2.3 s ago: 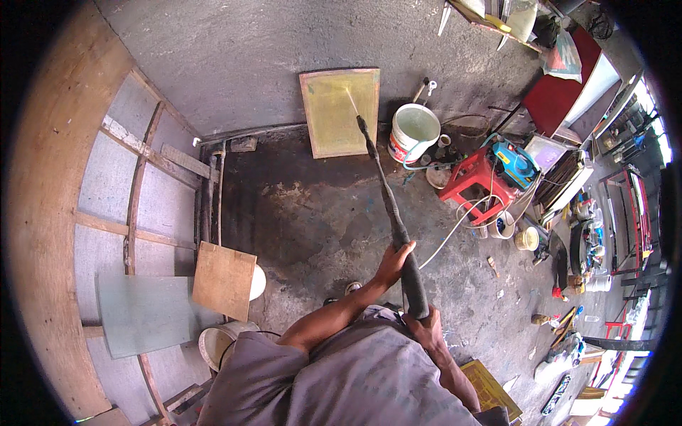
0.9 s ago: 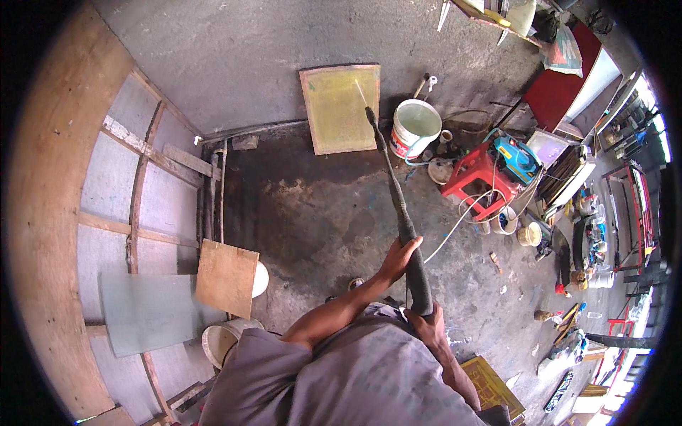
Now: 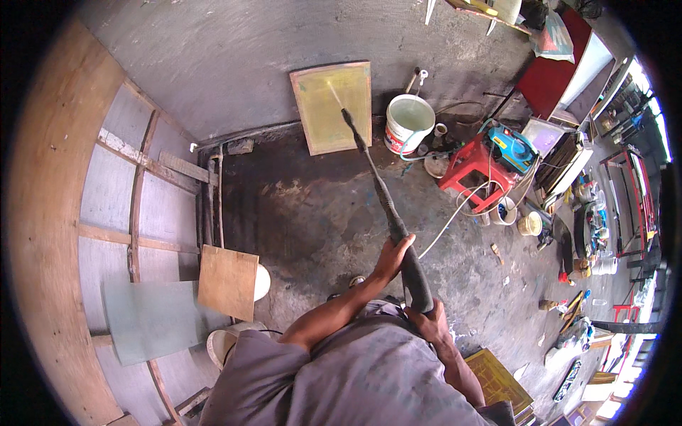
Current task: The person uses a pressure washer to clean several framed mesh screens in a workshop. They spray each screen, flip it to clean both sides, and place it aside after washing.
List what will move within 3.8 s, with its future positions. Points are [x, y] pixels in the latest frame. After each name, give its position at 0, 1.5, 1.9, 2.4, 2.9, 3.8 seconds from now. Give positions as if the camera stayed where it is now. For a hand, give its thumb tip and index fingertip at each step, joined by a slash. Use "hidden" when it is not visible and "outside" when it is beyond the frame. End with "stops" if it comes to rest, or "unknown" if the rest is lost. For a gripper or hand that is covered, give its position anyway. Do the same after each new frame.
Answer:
black pressure washer spray wand: [391, 213] [408, 223] [409, 223] [411, 221] [412, 222] [380, 221]
left hand: [412, 235]/[411, 242] [424, 244]/[421, 249] [425, 242]/[423, 247] [427, 243]/[424, 247] [426, 243]/[424, 249] [401, 246]/[402, 252]

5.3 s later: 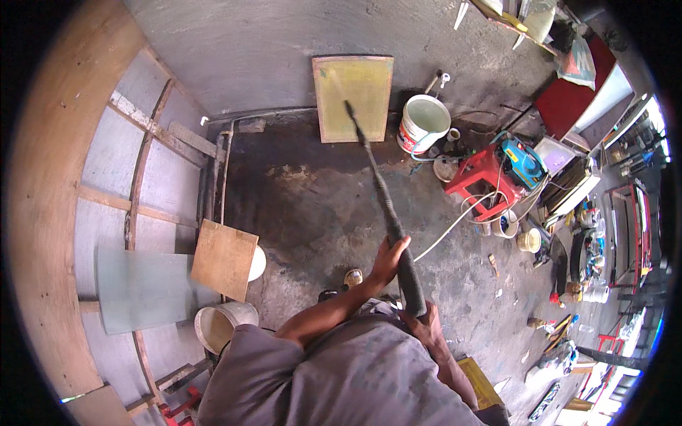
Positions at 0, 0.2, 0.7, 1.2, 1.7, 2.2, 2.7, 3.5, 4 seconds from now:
black pressure washer spray wand: [390, 213] [392, 217] [402, 219] [411, 220] [408, 218] [422, 223] [413, 225] [411, 222] [413, 233]
left hand: [404, 238]/[405, 243] [408, 241]/[407, 248] [417, 244]/[414, 249] [424, 244]/[420, 250] [422, 244]/[418, 250] [436, 246]/[430, 251] [426, 246]/[423, 252] [427, 245]/[423, 251] [426, 251]/[423, 261]

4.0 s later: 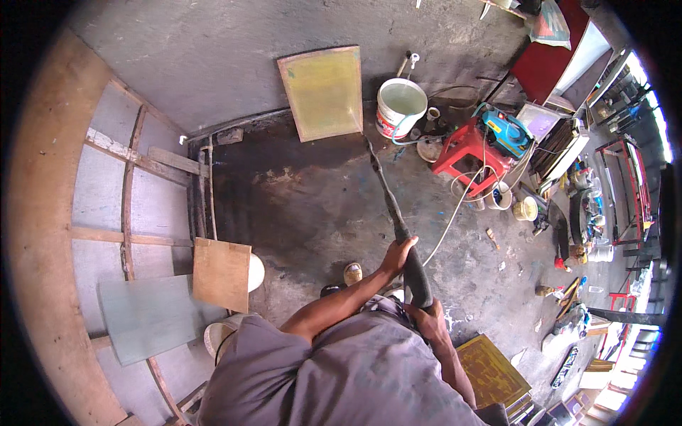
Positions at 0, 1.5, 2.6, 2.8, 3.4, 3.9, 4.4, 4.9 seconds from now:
black pressure washer spray wand: [399, 222] [401, 230] [397, 232] [402, 221] [392, 223] [389, 232] stops
left hand: [415, 237]/[413, 248] [419, 247]/[417, 258] [414, 248]/[415, 258] [417, 247]/[419, 254] [409, 246]/[409, 253] [406, 249]/[407, 259] stops

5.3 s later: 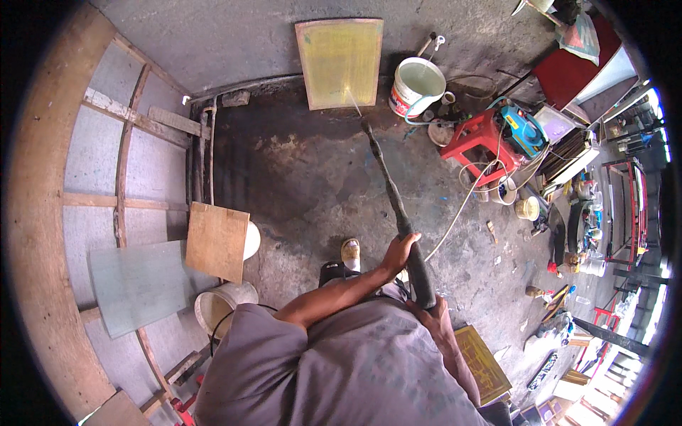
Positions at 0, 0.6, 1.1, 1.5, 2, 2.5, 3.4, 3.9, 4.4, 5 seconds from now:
black pressure washer spray wand: [402, 216] [401, 216] [400, 215] [401, 214] [408, 200] [399, 206] [392, 217] [393, 217] [399, 203] [392, 218]

